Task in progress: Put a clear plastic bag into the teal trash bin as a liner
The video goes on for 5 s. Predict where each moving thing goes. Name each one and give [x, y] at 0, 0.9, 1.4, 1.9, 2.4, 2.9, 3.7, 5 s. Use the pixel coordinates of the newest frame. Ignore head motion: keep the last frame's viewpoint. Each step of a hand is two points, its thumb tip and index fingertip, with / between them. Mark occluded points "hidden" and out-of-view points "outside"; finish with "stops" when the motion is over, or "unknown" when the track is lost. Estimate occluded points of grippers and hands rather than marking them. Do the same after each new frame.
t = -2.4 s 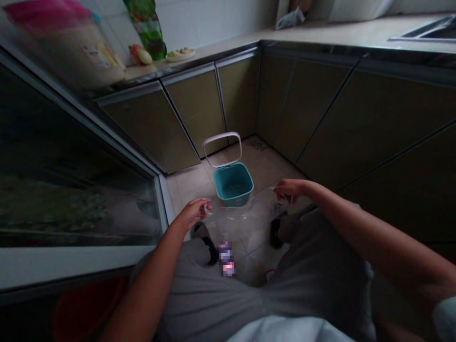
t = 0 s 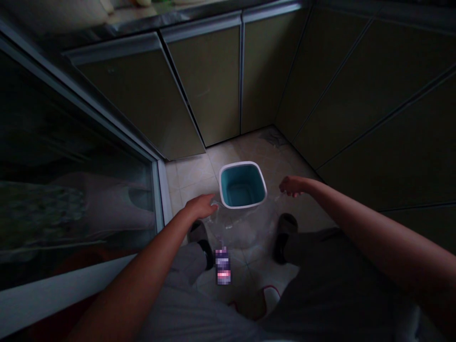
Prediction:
white hinged bin rim: [242, 184] [242, 184] [242, 184] [242, 184] [242, 184] [242, 184] [241, 183] [236, 146]
left hand: [219, 208]/[217, 199] [234, 194]/[223, 200] [147, 143]/[198, 181] [193, 139]/[202, 163] [213, 192]/[211, 198] [223, 211]/[215, 217] [218, 214]/[214, 218] [218, 216]/[216, 216]
right hand: [283, 189]/[283, 194] [280, 201]/[283, 206] [386, 118]/[323, 164] [280, 133]/[278, 155] [259, 182]/[263, 187] unknown

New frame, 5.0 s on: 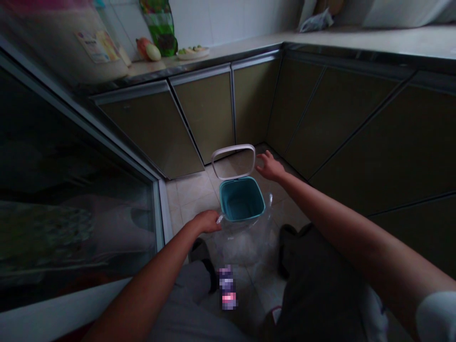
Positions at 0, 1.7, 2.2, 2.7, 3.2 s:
clear plastic bag: [244, 242] outside [285, 272] [251, 191] [245, 193]
left hand: [221, 228]/[218, 229] outside [209, 207]/[206, 171] [193, 190]/[174, 145] [208, 220]/[202, 185]
right hand: [255, 168]/[258, 158] outside [335, 227]/[316, 210] [305, 166]/[305, 114] [283, 195]/[276, 172]

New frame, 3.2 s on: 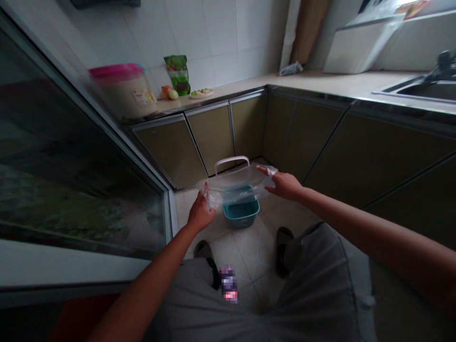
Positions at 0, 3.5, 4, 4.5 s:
clear plastic bag: [239, 187] [241, 201] [239, 206] [238, 201]
left hand: [213, 208]/[209, 182] [238, 210]/[240, 210] [232, 219]/[233, 215] [224, 211]/[224, 212]

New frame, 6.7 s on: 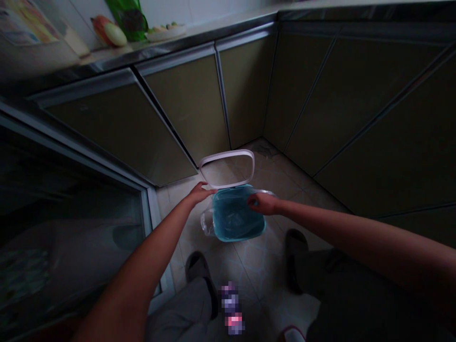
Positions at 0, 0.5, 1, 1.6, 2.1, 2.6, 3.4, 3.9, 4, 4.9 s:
left hand: [217, 191]/[209, 185] [214, 202]/[213, 201] [214, 198]/[211, 202] [216, 192]/[215, 196] [210, 209]/[210, 209] [217, 216]/[219, 213] [212, 233]/[216, 227] [209, 235]/[209, 237] [209, 238]/[210, 239] [206, 243]/[205, 245]
right hand: [252, 207]/[248, 206] [254, 193]/[249, 188] [256, 188]/[257, 189] [254, 185]/[256, 188] [260, 195]/[259, 196] [275, 207]/[270, 206] [273, 224]/[272, 225] [275, 228]/[275, 231] [274, 230]/[275, 232] [279, 234]/[280, 236]

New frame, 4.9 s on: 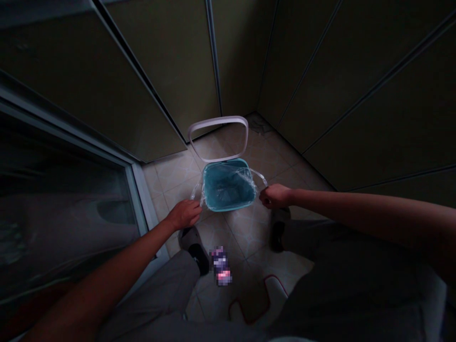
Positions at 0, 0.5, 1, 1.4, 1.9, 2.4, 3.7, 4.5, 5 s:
left hand: [197, 214]/[197, 216] [201, 212]/[202, 214] [195, 194]/[198, 194] [200, 170]/[203, 167] [206, 165]/[204, 165] [207, 164]/[209, 165] [202, 167]/[203, 166] [204, 177]/[200, 174] [197, 153]/[196, 148]
right hand: [267, 204]/[268, 205] [263, 197]/[264, 199] [261, 188]/[257, 189] [253, 170]/[252, 164] [249, 162]/[249, 166] [248, 158]/[248, 163] unknown

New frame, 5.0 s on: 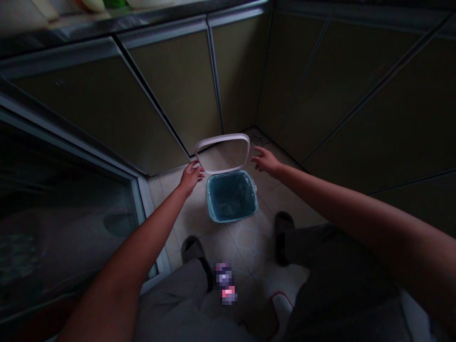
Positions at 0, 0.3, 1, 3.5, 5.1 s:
white hinged bin rim: [222, 154] [227, 171] [232, 195] stops
left hand: [202, 166]/[200, 161] [199, 173]/[202, 174] [211, 209]/[209, 192] stops
right hand: [253, 159]/[254, 148] [254, 166]/[250, 163] [259, 196]/[254, 195] unknown

